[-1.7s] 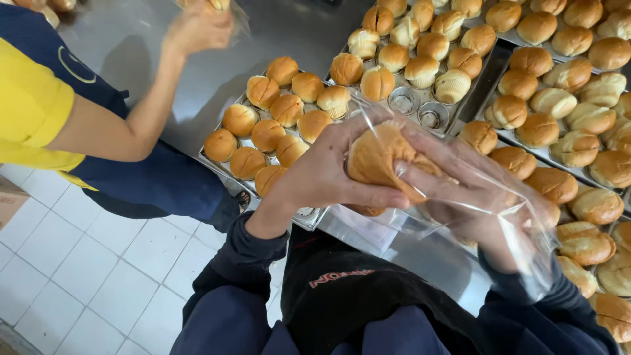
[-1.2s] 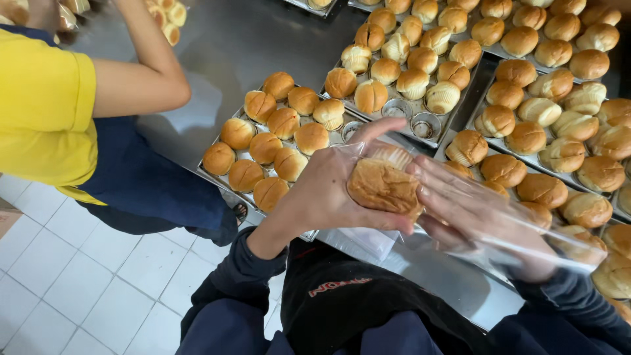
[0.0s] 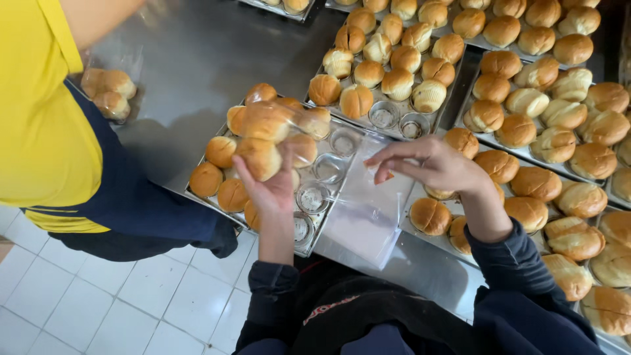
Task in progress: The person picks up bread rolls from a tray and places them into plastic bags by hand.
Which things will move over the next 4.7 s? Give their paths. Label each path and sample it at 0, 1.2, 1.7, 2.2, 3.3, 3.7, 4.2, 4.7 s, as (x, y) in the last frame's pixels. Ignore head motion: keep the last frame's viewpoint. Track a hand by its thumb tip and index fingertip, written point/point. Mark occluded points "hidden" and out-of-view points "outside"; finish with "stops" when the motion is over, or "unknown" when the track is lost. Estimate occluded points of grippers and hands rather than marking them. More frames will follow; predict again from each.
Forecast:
clear plastic bag: (281, 138) (330, 131) (256, 134) (199, 165) (286, 128) (246, 127) (250, 223) (244, 171)
golden bread roll: (258, 158) (291, 137) (237, 151) (157, 177) (220, 170) (188, 153) (206, 259) (196, 199)
golden bread roll: (264, 122) (312, 99) (249, 117) (155, 143) (229, 107) (214, 99) (213, 220) (197, 160)
golden bread roll: (356, 101) (319, 158) (271, 168) (196, 174) (288, 168) (240, 177) (236, 242) (223, 185)
golden bread roll: (324, 90) (324, 90) (324, 90) (321, 82) (331, 123) (275, 138) (257, 209) (239, 153)
left hand: (229, 156)/(249, 142) (268, 142)/(290, 126) (253, 159)/(253, 153) (162, 178)/(172, 169) (289, 178)/(231, 155) (217, 188)/(200, 142) (172, 223)/(224, 192) (190, 196)/(240, 181)
right hand: (390, 167)/(368, 169) (324, 184)/(320, 142) (286, 198)/(264, 156) (330, 108)/(319, 78) (324, 149)/(355, 121) (270, 161)/(278, 129) (282, 229)/(269, 194) (259, 208)/(247, 179)

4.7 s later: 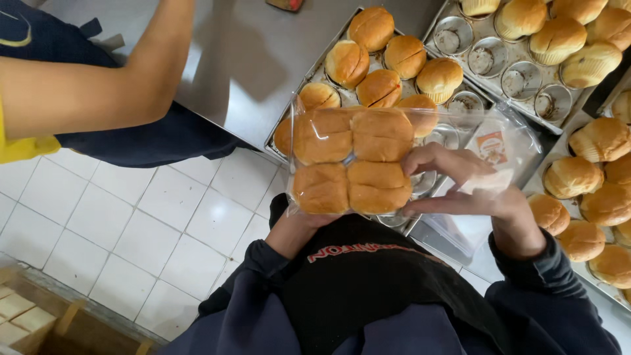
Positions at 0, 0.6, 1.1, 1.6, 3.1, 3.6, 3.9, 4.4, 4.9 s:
clear plastic bag: (389, 163) (456, 57) hidden hidden hidden hidden hidden hidden hidden
golden bread roll: (320, 187) (395, 124) hidden hidden hidden hidden hidden hidden hidden
golden bread roll: (323, 136) (427, 48) hidden hidden hidden hidden hidden hidden hidden
golden bread roll: (379, 187) (451, 108) hidden hidden hidden hidden hidden hidden hidden
golden bread roll: (383, 135) (494, 39) hidden hidden hidden hidden hidden hidden hidden
clear plastic bag: hidden hidden hidden (471, 183) (534, 297) (587, 270) (532, 236) (496, 135) (542, 201)
left hand: (306, 177)/(369, 167) (330, 186)/(361, 188) (355, 207)/(378, 194) (463, 234)/(480, 207) (488, 219)/(479, 194) (558, 285)/(554, 270) (588, 311)/(563, 304) (509, 203)/(564, 160) outside
right hand: (414, 219)/(406, 183) outside outside outside (585, 309)/(557, 297) outside/(608, 263) outside (557, 259)/(542, 238) (528, 227)/(531, 204)

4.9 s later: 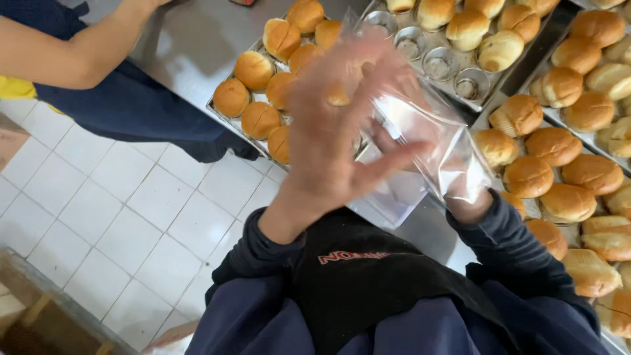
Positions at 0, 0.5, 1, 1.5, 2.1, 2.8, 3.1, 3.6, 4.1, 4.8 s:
clear plastic bag: (414, 123) (289, 117) (200, 157) (160, 171) (408, 66) (414, 88) (219, 88) (226, 99) (392, 66) (458, 174)
golden bread roll: (282, 144) (282, 144) (282, 144) (290, 125) (367, 67) (340, 96) (179, 120) (178, 131) (319, 95) (395, 198)
golden bread roll: (316, 107) (316, 107) (316, 107) (316, 107) (316, 107) (316, 107) (316, 107) (317, 103) (388, 68) (401, 152)
left hand: (445, 165)/(416, 81) (54, 189)/(74, 159) (72, 192)/(107, 180) (52, 246)/(80, 225) (396, 120)/(314, 43) (352, 121)/(310, 56) (162, 128)/(171, 103) (144, 150)/(163, 117) (321, 101)/(302, 67) (428, 205)/(423, 122)
right hand: (351, 101)/(347, 76) (301, 170)/(281, 143) (298, 202)/(263, 182) (298, 148)/(281, 117) (377, 100)/(406, 60) (365, 131)/(362, 85) (343, 123)/(328, 101) (333, 121)/(314, 93) (373, 110)/(438, 42) (421, 178)/(414, 161)

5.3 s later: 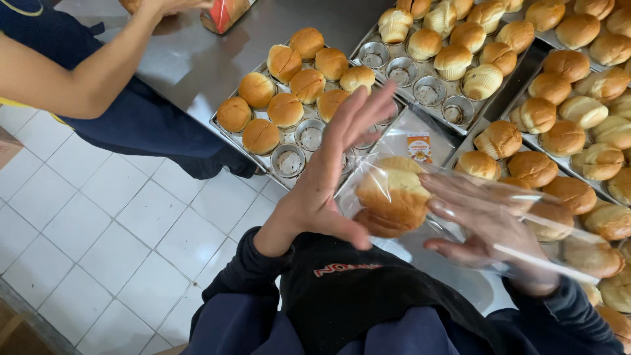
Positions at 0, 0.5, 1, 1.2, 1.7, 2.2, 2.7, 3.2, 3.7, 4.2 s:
clear plastic bag: (463, 212) (362, 97) (303, 83) (302, 75) (317, 74) (363, 80) (361, 113) (333, 102) (359, 107) (355, 99)
golden bread roll: (380, 221) (340, 100) (270, 95) (271, 90) (289, 79) (325, 92) (319, 102) (292, 96) (315, 99) (318, 100)
golden bread roll: (394, 189) (373, 71) (283, 58) (278, 53) (298, 45) (350, 52) (350, 72) (318, 63) (353, 71) (362, 71)
golden bread roll: (482, 81) (482, 81) (482, 81) (482, 81) (474, 90) (391, 119) (355, 143) (349, 152) (363, 140) (354, 134)
left hand: (387, 248)/(387, 105) (319, 107)/(333, 91) (255, 92)/(265, 81) (257, 89)/(259, 75) (277, 77)/(283, 61) (306, 92)/(317, 82) (297, 104)/(321, 94) (287, 108)/(302, 94) (309, 105)/(308, 90) (351, 123)/(313, 102)
right hand: (431, 252)/(429, 202) (391, 134)/(402, 75) (476, 120)/(464, 95) (521, 67)/(511, 59) (471, 106)/(493, 67) (388, 143)/(407, 93) (350, 166)/(365, 119) (360, 177)/(365, 143) (353, 155)/(373, 118) (352, 154)/(369, 119)

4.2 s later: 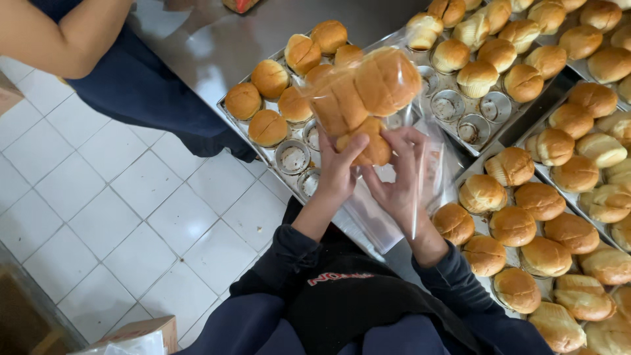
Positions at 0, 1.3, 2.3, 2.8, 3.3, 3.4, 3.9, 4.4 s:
clear plastic bag: (375, 108) (286, 83) (402, 98) (396, 211) (387, 186) (429, 179) outside hidden
golden bread roll: (335, 104) (257, 78) (343, 90) (332, 223) (331, 211) (361, 204) hidden hidden
golden bread roll: (386, 81) (272, 41) (398, 50) (339, 182) (332, 197) (360, 187) hidden hidden
golden bread roll: (367, 143) (289, 94) (378, 145) (385, 233) (373, 206) (408, 191) hidden hidden
golden bread roll: (477, 79) (491, 76) (424, 114) (392, 192) (389, 185) (411, 168) hidden hidden
left hand: (367, 134)/(329, 103) (268, 84)/(269, 74) (393, 150)/(349, 95) (353, 200)/(355, 160) (355, 243)/(392, 239) (348, 233)/(379, 247) (243, 153)/(280, 154) (357, 198)/(375, 202)
right hand: (363, 166)/(387, 133) (479, 96)/(507, 65) (411, 128)/(456, 100) (410, 223)/(413, 183) (443, 208)/(429, 200) (458, 115)/(446, 116) outside (373, 229)/(378, 218)

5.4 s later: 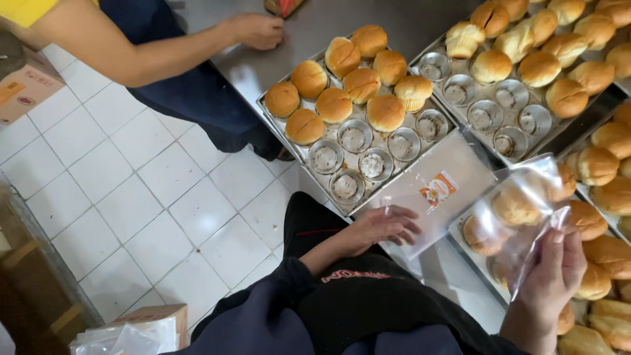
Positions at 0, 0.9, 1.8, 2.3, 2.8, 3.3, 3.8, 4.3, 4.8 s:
clear plastic bag: (513, 222) (311, 164) (399, 193) (375, 195) (311, 151) (212, 139) (297, 68) (374, 33) (397, 48)
golden bread roll: (385, 112) (385, 112) (385, 112) (385, 112) (385, 112) (386, 108) (355, 115) (390, 49) (384, 82)
left hand: (403, 232)/(415, 222) (374, 189)/(377, 187) (423, 173)/(360, 99) (235, 126)/(275, 136) (245, 112)/(274, 117) (128, 144)/(147, 135) (201, 95)/(215, 60) (362, 84)/(342, 29) (397, 134)/(354, 64)
right hand: (554, 238)/(542, 240) (396, 239)/(384, 230) (352, 189)/(336, 164) (336, 179)/(312, 166) (323, 188)/(293, 160) (386, 131)/(388, 96) (370, 147)/(366, 107) (414, 122)/(457, 72) (408, 147)/(415, 95)

